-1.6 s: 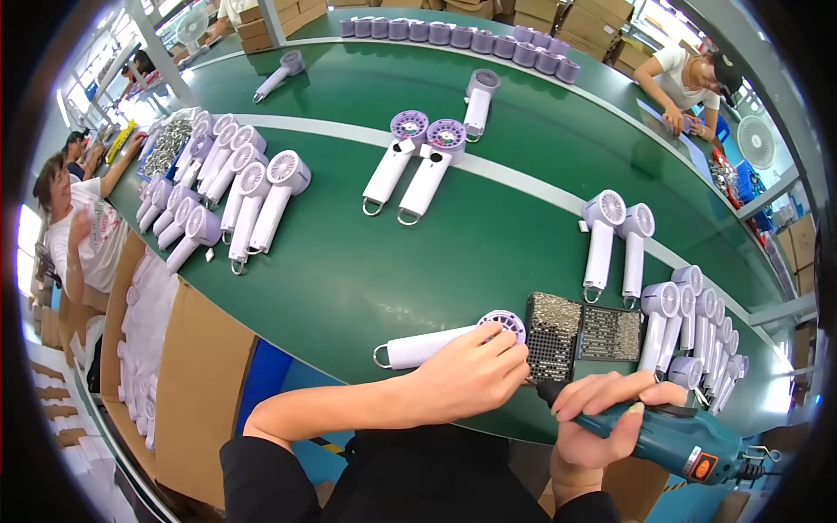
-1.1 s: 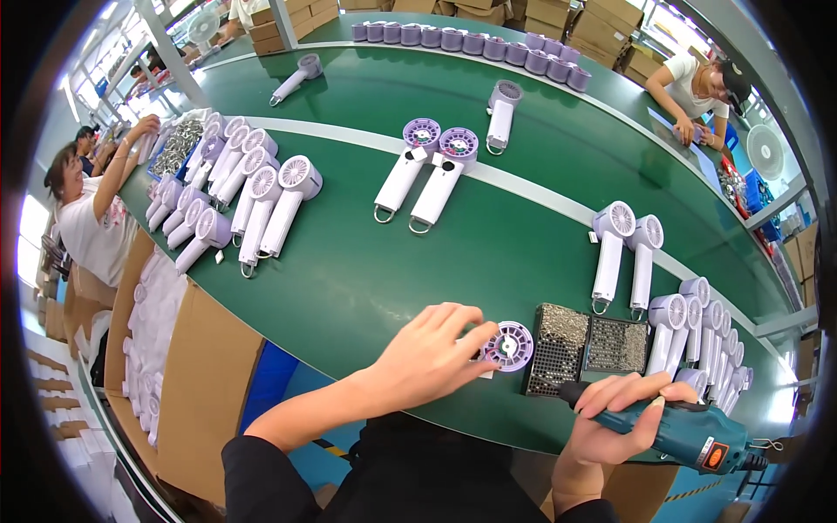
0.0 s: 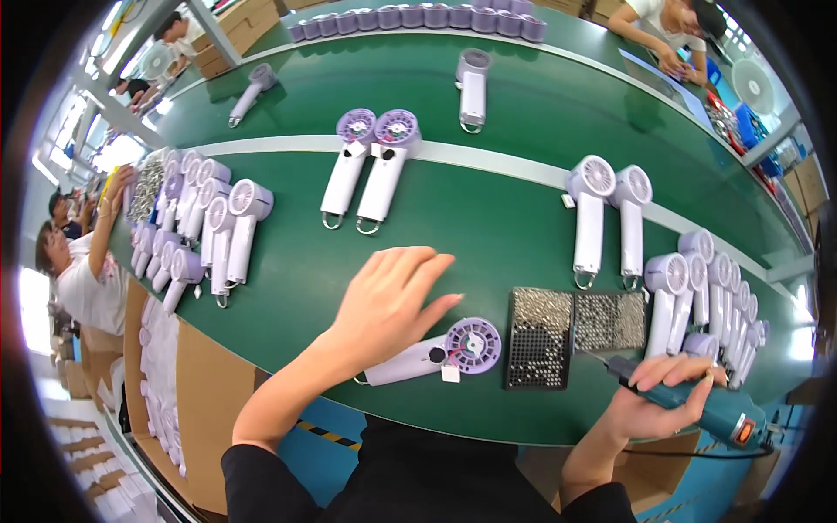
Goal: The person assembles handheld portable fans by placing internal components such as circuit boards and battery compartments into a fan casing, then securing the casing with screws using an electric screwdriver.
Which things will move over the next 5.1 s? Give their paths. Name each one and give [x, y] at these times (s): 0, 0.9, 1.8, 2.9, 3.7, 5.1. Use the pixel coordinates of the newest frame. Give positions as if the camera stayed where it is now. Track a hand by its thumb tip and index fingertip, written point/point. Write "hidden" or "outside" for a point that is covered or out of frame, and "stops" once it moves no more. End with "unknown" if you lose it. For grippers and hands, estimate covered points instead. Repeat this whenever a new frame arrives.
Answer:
teal electric screwdriver: [700, 403] [707, 387] [709, 395] [703, 391] [683, 347] [582, 425]
lilac handheld fan: [472, 89] [472, 89] [514, 95] [553, 213] stops
lilac handheld fan: [251, 93] [251, 93] [251, 93] [251, 93] [301, 82] [270, 264]
left hand: [450, 297]/[448, 257] [472, 262]/[466, 224] [522, 109]/[484, 93] [484, 148]/[455, 138] [303, 97]/[288, 95] [424, 386]/[450, 343]
right hand: [711, 383]/[712, 361] [712, 361]/[704, 346] [715, 383]/[714, 359] [717, 369]/[713, 350] [724, 337]/[706, 326] [629, 466]/[621, 391]

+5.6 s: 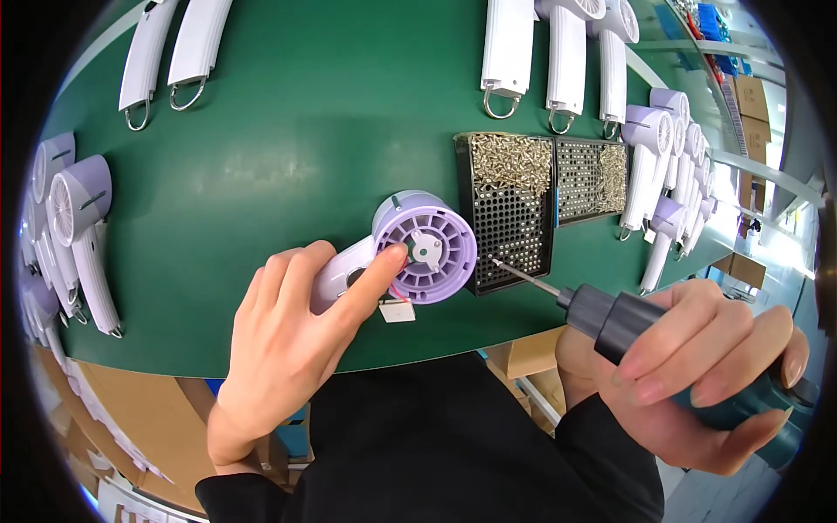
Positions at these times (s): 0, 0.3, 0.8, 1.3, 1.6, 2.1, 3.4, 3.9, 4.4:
teal electric screwdriver: [693, 366] [707, 364] [719, 350] [716, 340] [715, 348] [671, 451] [664, 432] [686, 466] [642, 509]
lilac handheld fan: [373, 261] [370, 261] [315, 270] [297, 277] [325, 267] [360, 285] stops
left hand: [344, 313]/[386, 254] [338, 306]/[372, 249] [301, 316]/[290, 275] [294, 314]/[265, 272] [311, 315]/[322, 261] [346, 327]/[388, 283] [355, 324]/[394, 281] [351, 326]/[394, 283] [340, 331]/[390, 282]
right hand: [755, 458]/[787, 366] [754, 442]/[784, 358] [770, 396]/[788, 326] [761, 383]/[779, 312] [771, 387]/[782, 320] [699, 518]/[771, 431] [656, 455]/[739, 324] [733, 496]/[781, 418] unknown

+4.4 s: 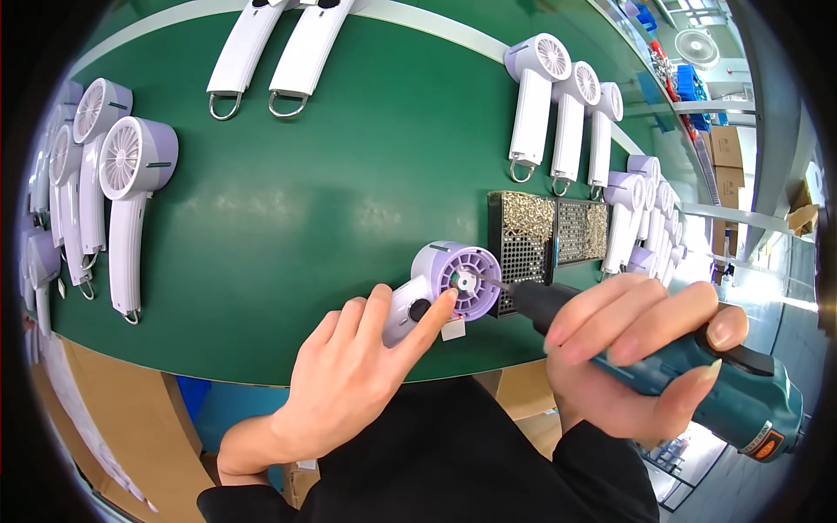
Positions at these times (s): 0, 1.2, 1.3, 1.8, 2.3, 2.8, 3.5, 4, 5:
teal electric screwdriver: [667, 363] [642, 317] [640, 295] [702, 376] [684, 312] [676, 295] [685, 320] [672, 335] [643, 319]
lilac handheld fan: [421, 298] [428, 296] [421, 295] [426, 283] [409, 269] [399, 279] [412, 274] [414, 274] [426, 271]
left hand: [381, 343]/[442, 296] [401, 334]/[448, 281] [398, 331]/[442, 279] [407, 319]/[453, 272] [398, 320]/[438, 265] [388, 327]/[427, 269] [396, 324]/[441, 272] [388, 320]/[442, 269] [409, 316]/[455, 256]
right hand: [701, 399]/[722, 322] [545, 276]/[578, 247] [544, 260]/[570, 236] [698, 338]/[714, 314] [678, 279]/[678, 263] [665, 264]/[660, 255] [709, 304]/[705, 272] [702, 328]/[703, 273] [582, 281]/[600, 259]

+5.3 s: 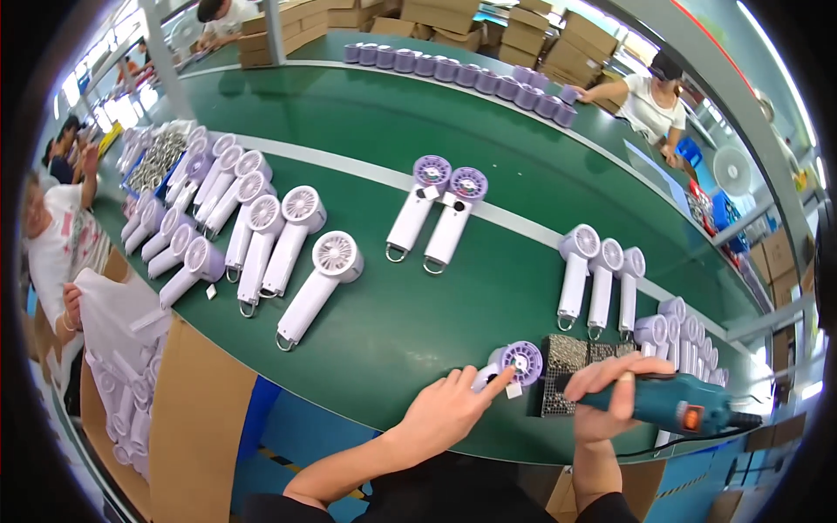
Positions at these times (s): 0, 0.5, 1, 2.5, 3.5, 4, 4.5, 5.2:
teal electric screwdriver: [657, 399] [696, 384] [679, 387] [675, 385] [675, 380] [675, 377] [680, 384] [673, 383]
lilac handheld fan: [494, 373] [450, 293] [453, 214] [476, 226] [479, 222] [468, 219] [465, 237] [465, 237]
lilac handheld fan: [575, 273] [575, 273] [575, 273] [575, 273] [575, 273] [575, 273] [575, 273] [529, 303]
left hand: [481, 403]/[510, 368] [457, 323]/[456, 315] [451, 210]/[478, 220] [478, 262]/[473, 232] [478, 258]/[489, 224] [476, 247]/[484, 219] [579, 276]/[546, 263] [537, 301]/[535, 306]
right hand: [622, 377]/[637, 362] [706, 365]/[694, 362] [688, 370]/[677, 369] [683, 372]/[677, 361] [682, 360]/[667, 364] [689, 367]/[682, 355] [692, 372]/[686, 361] [694, 362]/[679, 359]

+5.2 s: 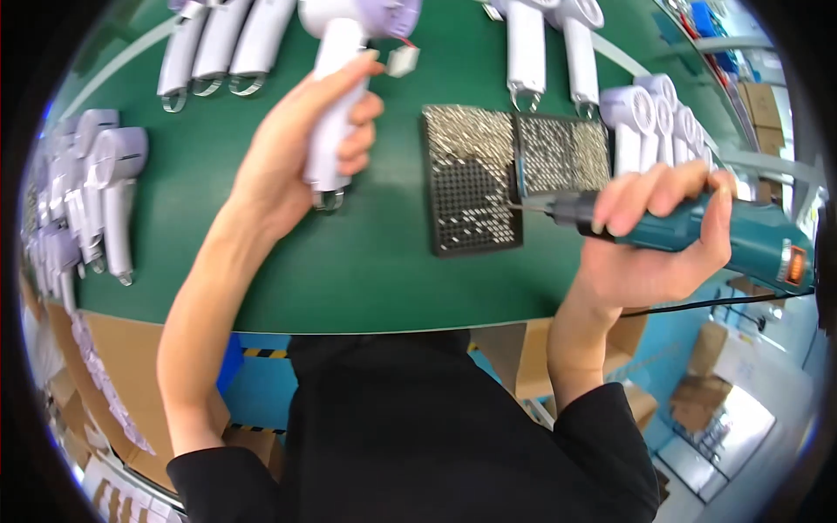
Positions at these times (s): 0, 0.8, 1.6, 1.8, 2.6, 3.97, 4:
teal electric screwdriver: [693, 231] [654, 213] [682, 243] [674, 296] [527, 246] [674, 210] [673, 209]
lilac handheld fan: [340, 72] [353, 115] [350, 106] [364, 111] [375, 111] [338, 239] [341, 240]
left hand: [358, 63]/[381, 76] [337, 89]/[408, 99] [364, 89]/[366, 104] [391, 121]/[385, 111] [403, 135]/[373, 105] [305, 277]/[331, 235] [305, 278]/[334, 237]
right hand: [735, 201]/[708, 185] [641, 169]/[619, 153] [714, 209]/[690, 163] [740, 305]/[727, 209] [588, 263]/[557, 152] [651, 159]/[642, 140] [644, 155]/[635, 139]

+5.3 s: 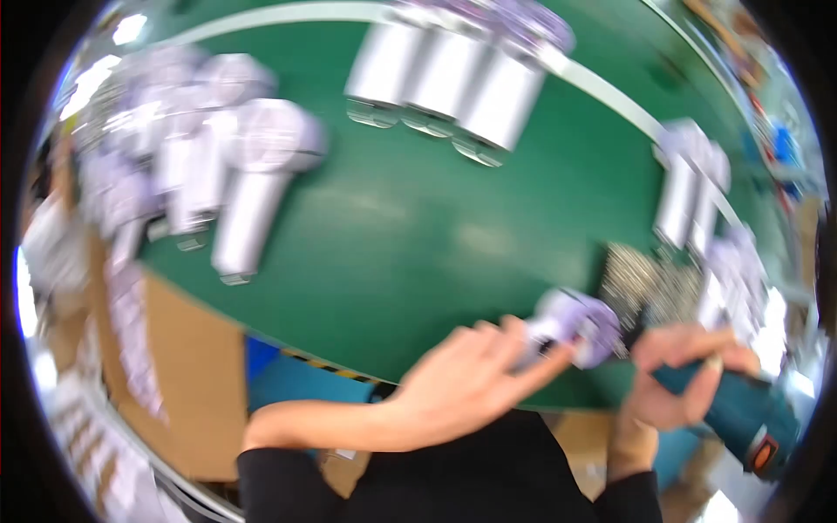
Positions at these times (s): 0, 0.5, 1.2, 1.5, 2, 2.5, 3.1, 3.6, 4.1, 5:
teal electric screwdriver: [719, 399] [708, 366] [736, 387] [730, 364] [731, 354] [718, 408] [692, 389] [675, 382] [720, 404] [708, 391]
lilac handheld fan: [547, 337] [539, 335] [526, 327] [511, 330] [516, 332] [530, 333] [537, 333] [536, 333] [525, 336] [528, 328]
left hand: [502, 370]/[562, 339] [505, 353]/[570, 330] [481, 359]/[543, 326] [474, 358]/[535, 332] [476, 361]/[537, 335] [479, 358]/[548, 333] [484, 360]/[556, 335] [489, 361]/[555, 335] [480, 364]/[546, 348] [487, 356]/[552, 327]
right hand: [713, 374]/[723, 349] [698, 334]/[703, 324] [754, 375]/[763, 349] [742, 330]/[731, 316] [735, 321]/[721, 316] [755, 442]/[767, 383] [730, 433]/[749, 340] [673, 371]/[689, 322] [749, 426]/[761, 383] [727, 385]/[734, 356]

